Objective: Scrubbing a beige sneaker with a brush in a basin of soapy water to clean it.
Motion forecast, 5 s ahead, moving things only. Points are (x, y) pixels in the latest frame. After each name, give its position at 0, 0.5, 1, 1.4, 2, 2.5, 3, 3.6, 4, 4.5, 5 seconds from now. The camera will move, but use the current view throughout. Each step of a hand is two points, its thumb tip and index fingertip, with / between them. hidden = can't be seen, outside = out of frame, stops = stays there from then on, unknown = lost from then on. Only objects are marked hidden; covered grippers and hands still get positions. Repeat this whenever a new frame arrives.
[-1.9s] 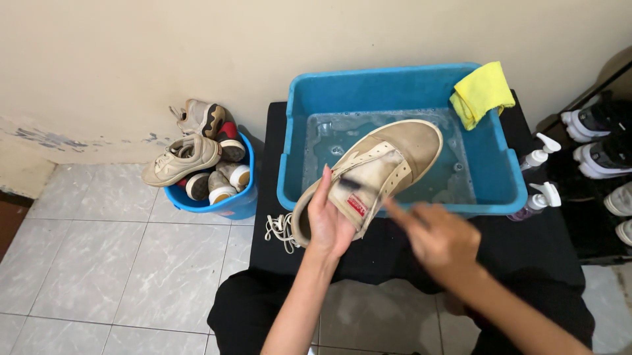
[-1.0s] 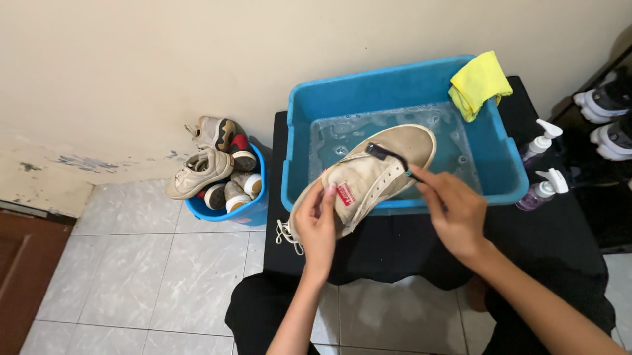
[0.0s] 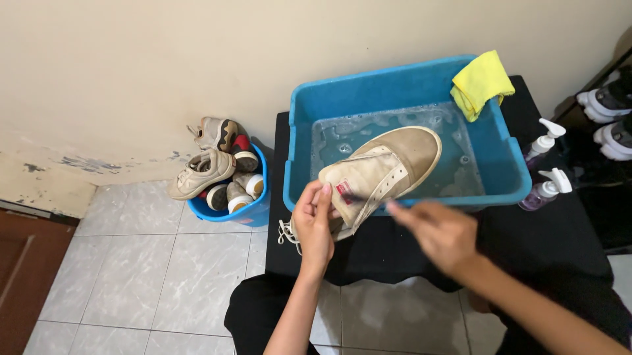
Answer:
black-headed scrubbing brush: (380, 202) (394, 191) (397, 183) (381, 201) (387, 181) (379, 205) (376, 201) (377, 181) (392, 181) (411, 175) (383, 201)
left hand: (327, 187)/(333, 180) (326, 187)/(332, 181) (326, 186)/(332, 181) (326, 186)/(332, 182) (327, 185)/(333, 182) (327, 187)/(333, 185) (308, 189)/(333, 184) (327, 196)/(334, 175) (346, 194)/(334, 157) (341, 195)/(341, 196) (339, 191)/(344, 196)
right hand: (412, 213)/(397, 206) (415, 207)/(400, 199) (420, 202)/(406, 197) (414, 213)/(399, 208) (410, 203)/(396, 195) (415, 215)/(395, 209) (413, 214)/(392, 207) (410, 198)/(391, 189) (424, 192)/(406, 186) (431, 203)/(419, 189) (413, 216)/(393, 210)

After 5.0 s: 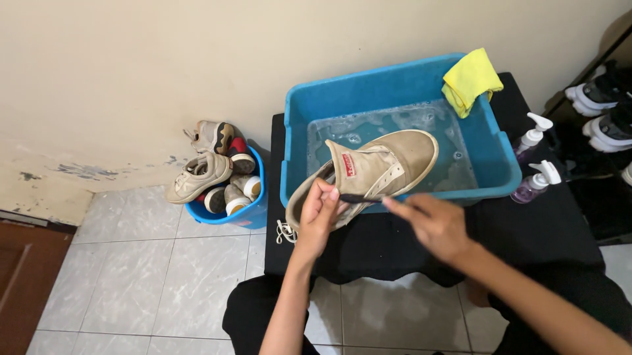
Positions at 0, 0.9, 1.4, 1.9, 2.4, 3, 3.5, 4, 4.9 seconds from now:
black-headed scrubbing brush: (375, 200) (380, 193) (378, 188) (392, 183) (392, 183) (394, 188) (399, 182) (383, 201) (385, 200)
left hand: (333, 191)/(337, 196) (330, 190)/(334, 192) (331, 188)/(334, 192) (333, 184)/(338, 188) (329, 184)/(333, 189) (348, 184)/(350, 183) (341, 175)/(353, 183) stops
right hand: (405, 215)/(385, 209) (409, 201)/(392, 197) (410, 203)/(390, 196) (419, 198)/(402, 191) (419, 197)/(399, 192) (419, 207)/(403, 197) (419, 203)/(408, 197) (414, 216)/(396, 206) (415, 215)/(399, 206)

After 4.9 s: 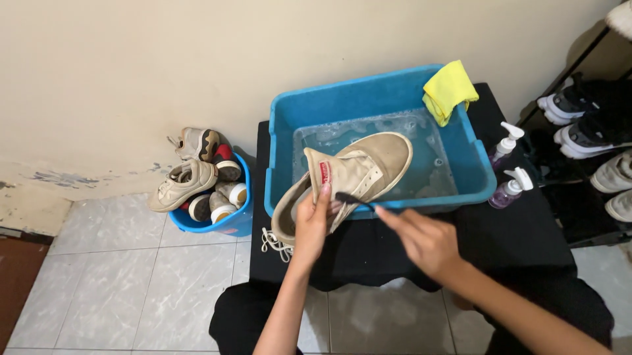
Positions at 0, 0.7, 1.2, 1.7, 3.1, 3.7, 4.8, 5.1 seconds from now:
black-headed scrubbing brush: (369, 206) (387, 175) (392, 175) (392, 196) (448, 161) (410, 178) (425, 180) (442, 176)
left hand: (324, 185)/(337, 187) (327, 188)/(341, 189) (325, 189)/(340, 187) (330, 189)/(342, 183) (323, 194)/(338, 191) (356, 196)/(339, 204) (352, 204)/(340, 219) (352, 201)/(342, 215)
right hand: (399, 221)/(383, 212) (405, 201)/(393, 192) (413, 202)/(396, 193) (417, 212)/(401, 202) (466, 184)/(447, 171) (441, 194)/(421, 180) (453, 195)/(430, 182) (475, 186)/(448, 177)

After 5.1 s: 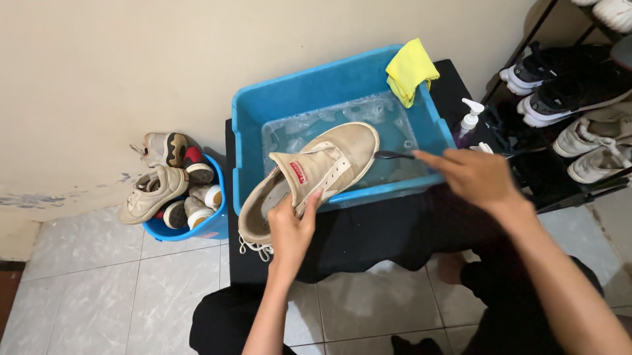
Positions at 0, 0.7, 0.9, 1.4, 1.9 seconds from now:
beige sneaker with red tongue label: (310, 182) (309, 182) (307, 182) (305, 181) (346, 176)
black-headed scrubbing brush: (409, 157) (392, 152) (394, 152) (414, 134) (429, 112)
left hand: (318, 193)/(309, 208) (318, 191)/(308, 209) (318, 189)/(309, 206) (316, 187)/(308, 205) (317, 157)/(314, 150)
right hand: (441, 163)/(415, 157) (423, 164)/(399, 156) (426, 166)/(402, 156) (432, 154)/(418, 142) (428, 138)/(420, 146)

